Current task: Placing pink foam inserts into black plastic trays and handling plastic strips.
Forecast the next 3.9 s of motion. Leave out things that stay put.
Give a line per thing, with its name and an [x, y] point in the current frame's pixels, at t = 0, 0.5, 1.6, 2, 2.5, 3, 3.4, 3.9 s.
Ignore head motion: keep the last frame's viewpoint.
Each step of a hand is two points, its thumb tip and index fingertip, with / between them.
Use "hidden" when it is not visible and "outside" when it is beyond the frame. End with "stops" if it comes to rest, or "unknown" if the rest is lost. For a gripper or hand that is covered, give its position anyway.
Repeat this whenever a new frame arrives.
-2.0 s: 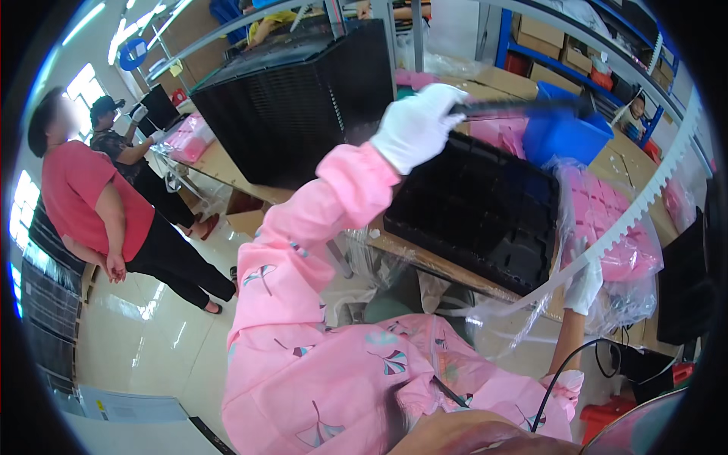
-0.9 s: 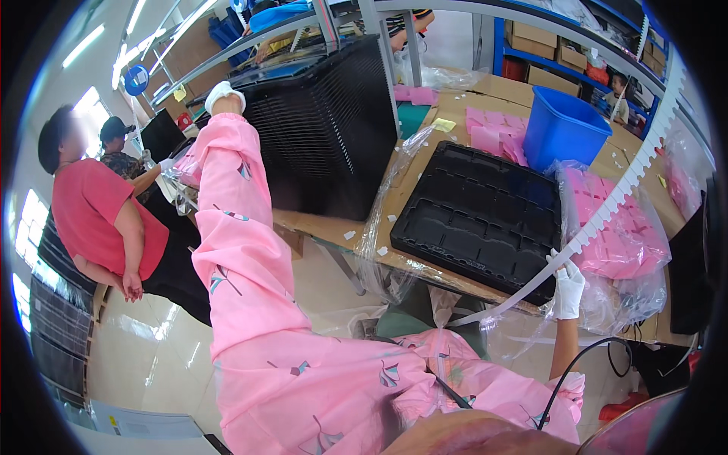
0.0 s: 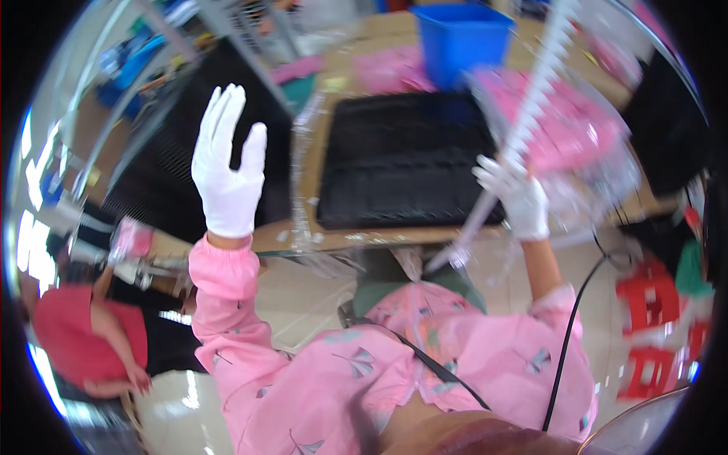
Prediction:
long white strip of adhesive tabs: [526, 125] [524, 187] [444, 194] [448, 196] [442, 191] [431, 191] [419, 188] [404, 181]
left hand: [257, 124]/[240, 91] [491, 140]/[488, 115] [467, 156]/[474, 162] [465, 155]/[478, 162] [464, 152]/[469, 160] [453, 146]/[456, 152] [452, 146]/[454, 152] [457, 145]/[460, 151]
right hand: [532, 165]/[496, 155] [473, 192]/[469, 191] [474, 173]/[477, 157] [471, 172]/[472, 160] [488, 168]/[491, 162] [483, 185]/[482, 188] [481, 192]/[479, 191] [480, 168]/[481, 152]

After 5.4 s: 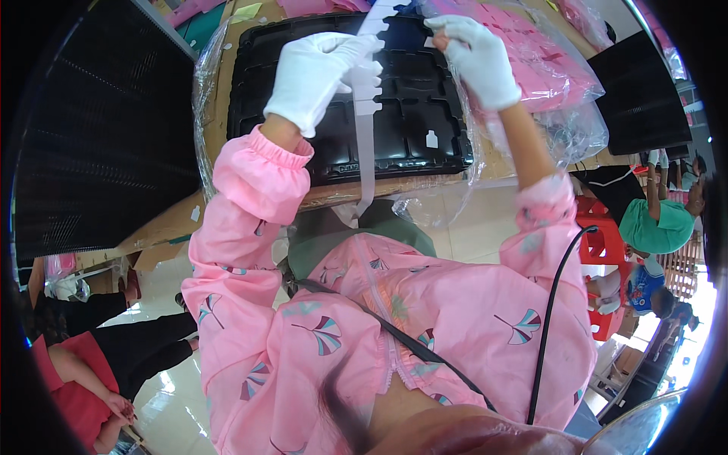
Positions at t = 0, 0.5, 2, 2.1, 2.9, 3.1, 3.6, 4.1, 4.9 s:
long white strip of adhesive tabs: [366, 63] [346, 54] [376, 76] [376, 77] [419, 75] [484, 121] [489, 125] [472, 118] [396, 65]
small white adhesive tab: [430, 42] [416, 30] hidden hidden [406, 30] stops
small white adhesive tab: hidden hidden hidden hidden hidden [277, 149] [266, 164] stops
left hand: [374, 41]/[376, 47] [350, 32]/[352, 41] [384, 52]/[385, 55] [385, 53]/[386, 57] [398, 93]/[408, 93] [441, 148]/[449, 148] [429, 161]/[437, 162] [420, 147]/[426, 143] [399, 67]/[391, 70]
right hand: [437, 45]/[434, 38] [418, 26]/[413, 25] [381, 107]/[382, 101] [382, 109]/[381, 104] [390, 72]/[383, 65] [290, 130]/[284, 129] [274, 141]/[277, 144] [287, 110]/[268, 101] [387, 135]/[396, 128]

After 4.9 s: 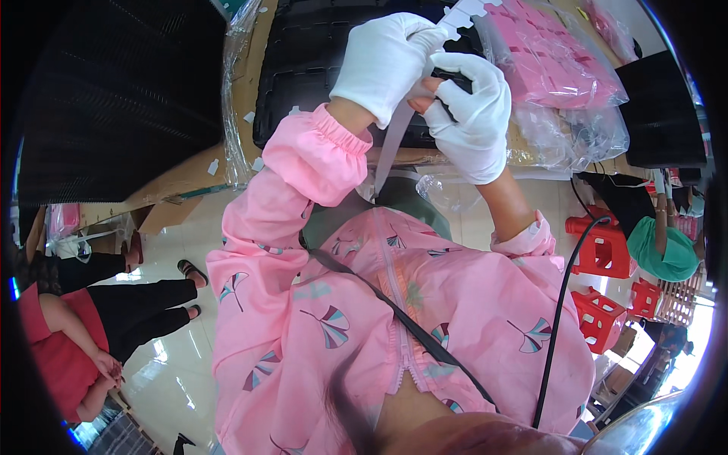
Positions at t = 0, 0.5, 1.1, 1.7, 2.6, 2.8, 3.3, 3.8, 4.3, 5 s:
long white strip of adhesive tabs: [438, 36] [434, 37] [443, 15] [516, 105] stops
small white adhesive tab: hidden hidden [415, 9] [316, 11] [311, 7] hidden hidden hidden hidden hidden
left hand: [444, 35]/[435, 40] [436, 37]/[430, 42] [425, 52]/[431, 53] [326, 128]/[326, 121] [296, 108]/[303, 97] [250, 99]/[251, 86] [265, 109]/[264, 94] [263, 117]/[263, 103] [258, 120]/[262, 107] [259, 124]/[264, 112]
right hand: [426, 98]/[438, 90] [423, 92]/[425, 88] [423, 7]/[417, 2] [317, 10]/[314, 10] outside [324, 37]/[308, 35] [309, 99]/[307, 101] [312, 99]/[310, 99] [315, 102]/[315, 97] [313, 105]/[317, 101]

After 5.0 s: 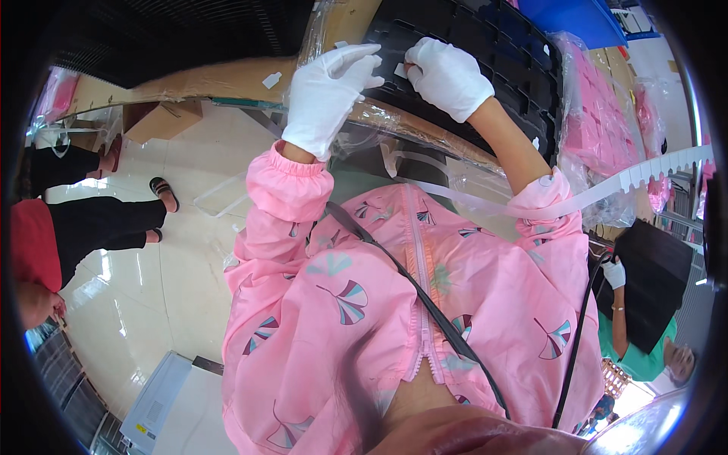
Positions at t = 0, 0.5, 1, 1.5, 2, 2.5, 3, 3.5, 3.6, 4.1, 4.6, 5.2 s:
left hand: [372, 58]/[373, 48] [370, 65]/[371, 53] [426, 79]/[428, 71] [511, 97]/[511, 91] [507, 98]/[507, 92] [509, 100]/[509, 96] [513, 102]/[512, 99] [517, 104]/[515, 100] [519, 105]/[516, 102] [546, 109]/[539, 108] [525, 67]/[523, 72] [527, 74]/[525, 81]
right hand: [412, 67]/[414, 65] [407, 71]/[410, 70] [439, 100]/[427, 89] [542, 139]/[538, 132] [539, 143]/[534, 140] [532, 145]/[537, 143] [532, 155]/[536, 154] [535, 157]/[535, 154] [539, 160]/[538, 157] [530, 118]/[526, 111] [545, 49]/[543, 44] [539, 52]/[541, 51]

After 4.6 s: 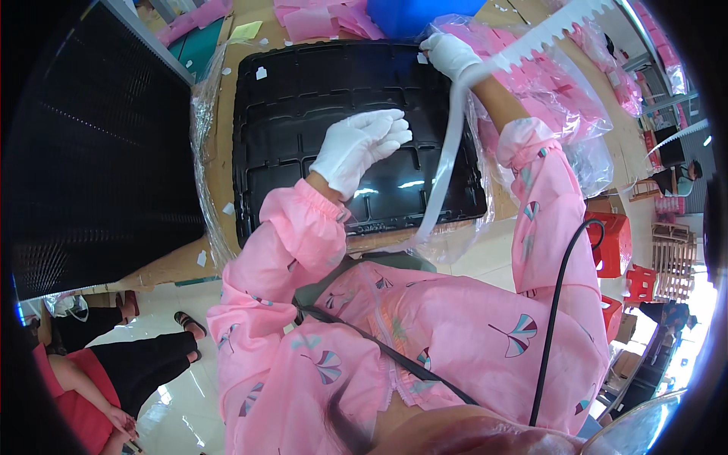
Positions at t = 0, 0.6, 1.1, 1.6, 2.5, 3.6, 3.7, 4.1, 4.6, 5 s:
small white adhesive tab: [422, 58] [419, 60] [420, 60] [421, 60] [427, 86] hidden hidden hidden hidden hidden
left hand: [388, 117]/[397, 115] [393, 125]/[402, 126] [392, 126]/[401, 125] [391, 125]/[401, 125] [394, 124]/[403, 126] [306, 145]/[324, 138] [306, 144]/[323, 136] [305, 147]/[322, 136] stops
right hand: [425, 53]/[421, 47] [423, 59]/[425, 55] [427, 61]/[427, 59] [428, 62]/[429, 60] [439, 87]/[440, 84] [276, 64]/[277, 62] [275, 64]/[276, 61] [273, 64]/[275, 62] [272, 66]/[274, 64] [284, 73]/[279, 71]

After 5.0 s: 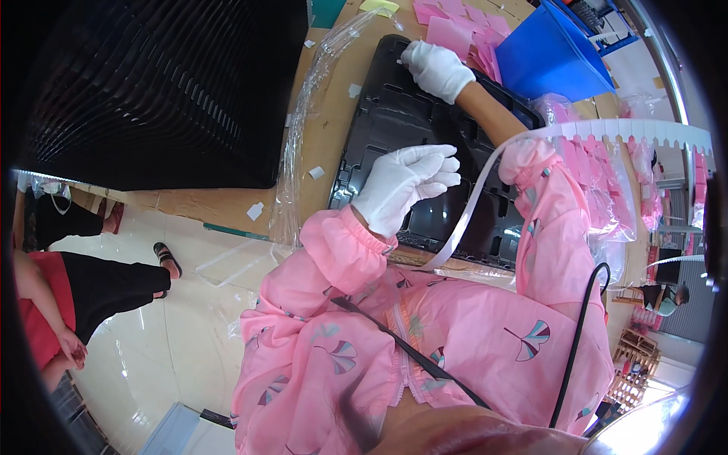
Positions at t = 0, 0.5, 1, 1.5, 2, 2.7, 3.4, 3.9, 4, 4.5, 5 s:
pink foam insert sheet: [594, 176] [594, 176] [594, 176] [594, 176] [570, 175] [584, 162] [602, 134] [500, 109] [495, 108] [487, 112] [497, 131]
left hand: [442, 154]/[449, 151] [459, 138]/[466, 137] [592, 19]/[587, 18] [586, 29]/[584, 29] [564, 83]/[559, 88] [575, 118]/[565, 118] [597, 114]/[572, 90] [418, 84]/[416, 72] [412, 85]/[411, 75] [388, 75]/[390, 65] [395, 110]/[387, 95]
right hand: [412, 65]/[407, 61] [467, 145]/[458, 140] [591, 163]/[594, 150] [584, 163]/[579, 154] [571, 157]/[572, 154] [603, 151]/[602, 153] [614, 97]/[608, 97] [515, 162]/[542, 131] [509, 158]/[533, 129] [500, 162]/[503, 141] [513, 186]/[511, 177]

